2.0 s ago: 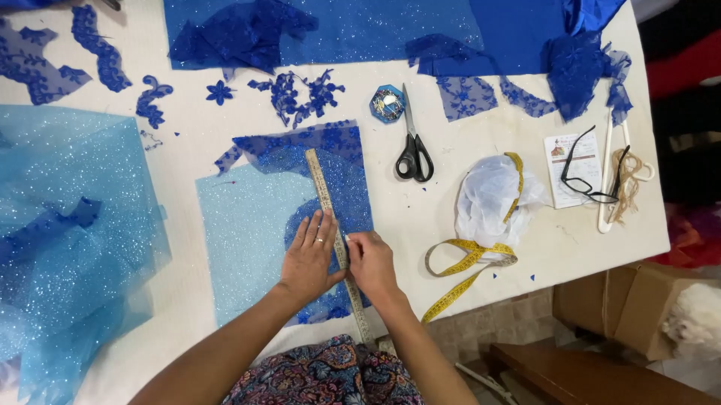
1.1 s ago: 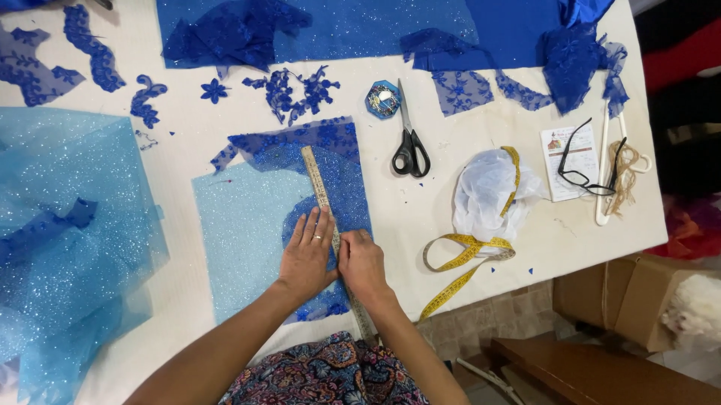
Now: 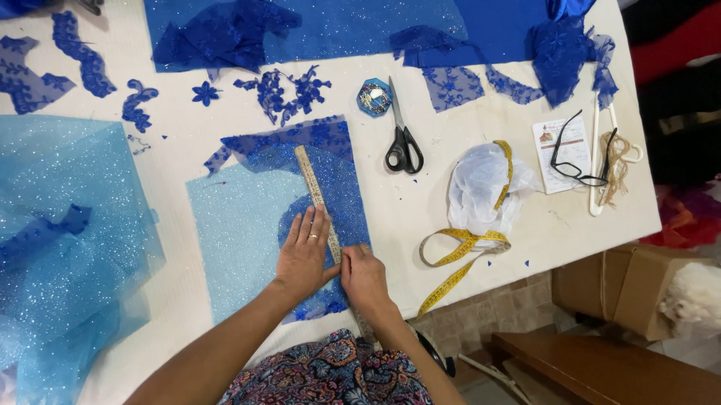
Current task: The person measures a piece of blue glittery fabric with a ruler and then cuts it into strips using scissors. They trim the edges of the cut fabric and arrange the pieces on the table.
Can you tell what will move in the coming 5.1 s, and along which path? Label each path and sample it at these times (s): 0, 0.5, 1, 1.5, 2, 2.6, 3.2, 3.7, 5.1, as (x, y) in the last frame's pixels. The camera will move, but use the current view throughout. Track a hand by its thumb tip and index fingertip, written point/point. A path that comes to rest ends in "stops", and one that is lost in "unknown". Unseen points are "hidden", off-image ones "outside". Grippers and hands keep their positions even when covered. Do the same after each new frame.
yellow and beige measuring tape: (336, 247) (339, 265) (334, 257) (335, 257) (335, 256) (333, 256) (335, 257) (335, 255) (341, 261)
small white tailor's chalk: hidden (383, 280) (355, 274) hidden hidden hidden hidden hidden hidden
left hand: (345, 266)/(326, 220) (352, 266)/(327, 213) (343, 326)/(350, 293) (342, 326)/(350, 292) (341, 327)/(351, 292) (336, 334)/(349, 296) (335, 334)/(348, 296) (333, 335)/(351, 294) (337, 332)/(346, 297)
right hand: (344, 256)/(344, 254) (385, 289)/(383, 280) (358, 281)/(356, 274) (351, 277)/(349, 273) (353, 276)/(350, 275) (360, 294)/(359, 289) (356, 292)/(354, 289) (368, 310)/(369, 303) (379, 320)/(384, 333)

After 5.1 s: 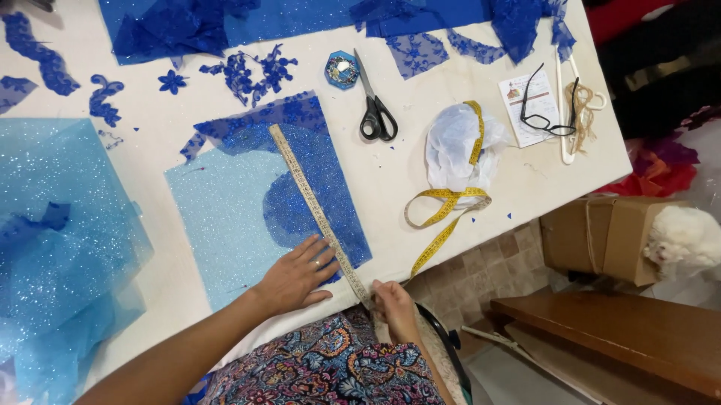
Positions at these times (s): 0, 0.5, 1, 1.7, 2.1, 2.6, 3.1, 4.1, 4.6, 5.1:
yellow and beige measuring tape: (331, 239) (375, 233) (542, 154) (509, 163) stops
black-handled scissors: (373, 104) (373, 104) (373, 104) (373, 104) (373, 104) (373, 104) (375, 104) (424, 264) (426, 298) (380, 306)
small white tailor's chalk: hidden hidden hidden (378, 248) (373, 250) (409, 142) (415, 130) (428, 107) stops
left hand: (334, 298)/(338, 265) (295, 318)/(290, 289) (319, 306)/(305, 285) (359, 302)/(338, 268) (344, 295)/(331, 266) (319, 297)/(315, 292) (271, 325)/(282, 319) (284, 313)/(290, 311) (258, 329)/(259, 344) (238, 320)/(243, 343)
right hand: (373, 284)/(380, 296) (417, 265)/(417, 265) (695, 67)/(700, 79) (364, 252)/(372, 248) (357, 252)/(372, 251) (408, 145)/(402, 141) (386, 113)/(396, 110) (420, 293)/(431, 289) (423, 330)/(447, 308) (380, 338)/(392, 320)

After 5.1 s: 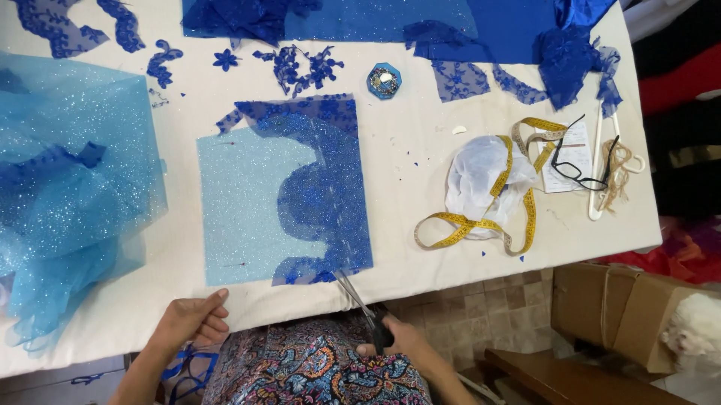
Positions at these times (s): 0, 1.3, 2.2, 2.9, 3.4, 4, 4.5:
black-handled scissors: (370, 317) (359, 306) (358, 306) (358, 301) (357, 294) (353, 283) (351, 275)
right hand: (362, 348)/(378, 334) (351, 326)/(362, 335) (349, 324)/(363, 338) (348, 317)/(357, 336) (345, 311)/(347, 324) (341, 300)/(340, 312) (339, 290)/(343, 309)

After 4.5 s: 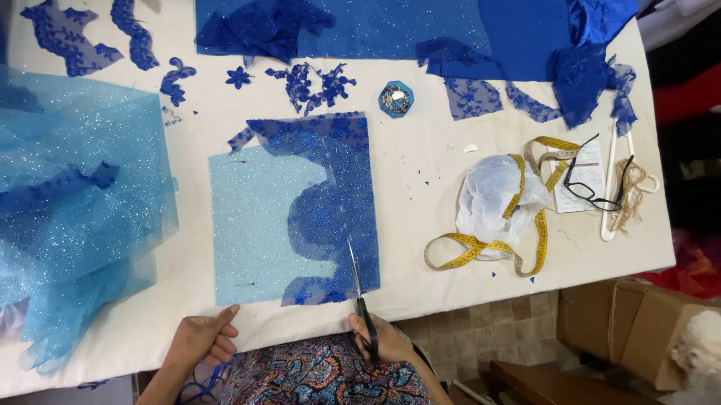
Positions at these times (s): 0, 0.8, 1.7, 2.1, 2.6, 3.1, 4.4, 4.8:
black-handled scissors: (360, 300) (359, 297) (358, 286) (355, 274) (353, 263) (351, 256) (348, 235) (347, 225)
left hand: (239, 306)/(236, 336) (261, 289)/(253, 300) (329, 260)/(317, 210) (328, 256)/(317, 207) stops
right hand: (348, 316)/(352, 334) (346, 312)/(352, 336) (347, 300)/(341, 315) (344, 287)/(355, 324) (339, 278)/(352, 315) (338, 272)/(351, 304) (334, 250)/(344, 268) (330, 238)/(349, 260)

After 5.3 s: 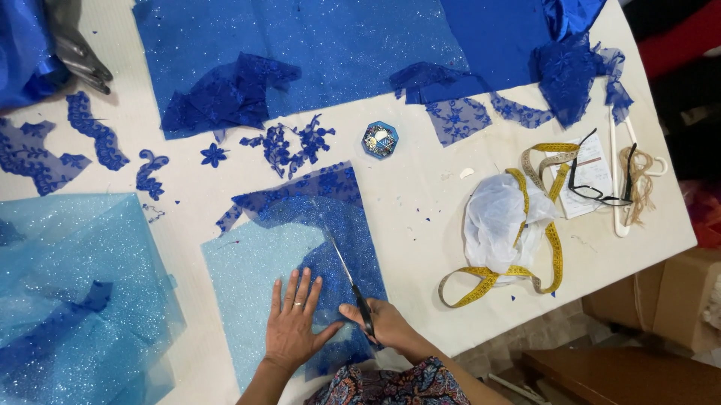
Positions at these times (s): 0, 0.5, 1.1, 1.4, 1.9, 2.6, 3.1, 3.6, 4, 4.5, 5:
black-handled scissors: (355, 287) (350, 283) (346, 274) (341, 264) (335, 254) (333, 245) stops
right hand: (339, 306)/(364, 323) (337, 304)/(361, 320) (331, 292)/(352, 307) (326, 282)/(354, 310) (319, 271)/(325, 297) (315, 264)/(341, 285) (312, 255)/(321, 282) (312, 255)/(316, 275) (311, 255)/(319, 277) (315, 261)/(339, 292) (316, 260)/(337, 281)

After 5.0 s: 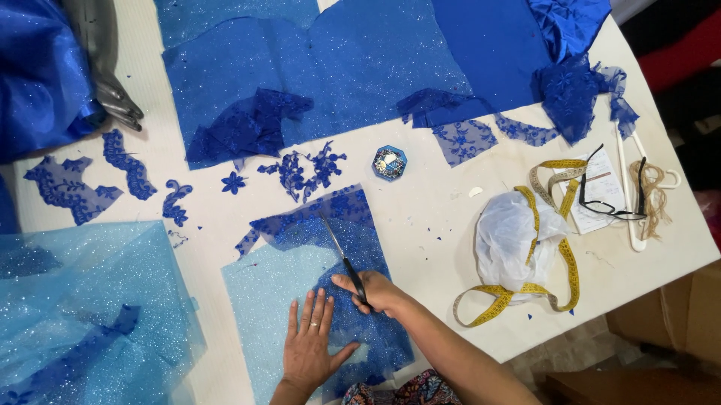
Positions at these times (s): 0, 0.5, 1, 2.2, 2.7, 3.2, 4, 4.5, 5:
black-handled scissors: (346, 260) (340, 253) (336, 245) (418, 297) (446, 276) (448, 282) stops
light blue glitter fabric piece with dark blue lace: (317, 292) (317, 292) (317, 292) (317, 292) (317, 292) (317, 292) (300, 310) (275, 331) (272, 330)
left hand: (360, 346)/(330, 297) (359, 346)/(330, 297) (359, 347)/(330, 297) (362, 349)/(333, 299) (349, 340)/(314, 299) (247, 367)/(221, 361) (259, 350)/(253, 367) (232, 371)/(222, 375) (241, 389)/(226, 382)
right hand: (332, 278)/(353, 300) (322, 269)/(338, 298) (320, 260)/(345, 285) (396, 322)/(412, 325) (447, 305)/(463, 289) (420, 337)/(425, 321) (420, 364)/(423, 349) (418, 362)/(423, 348) (412, 355)/(418, 344)

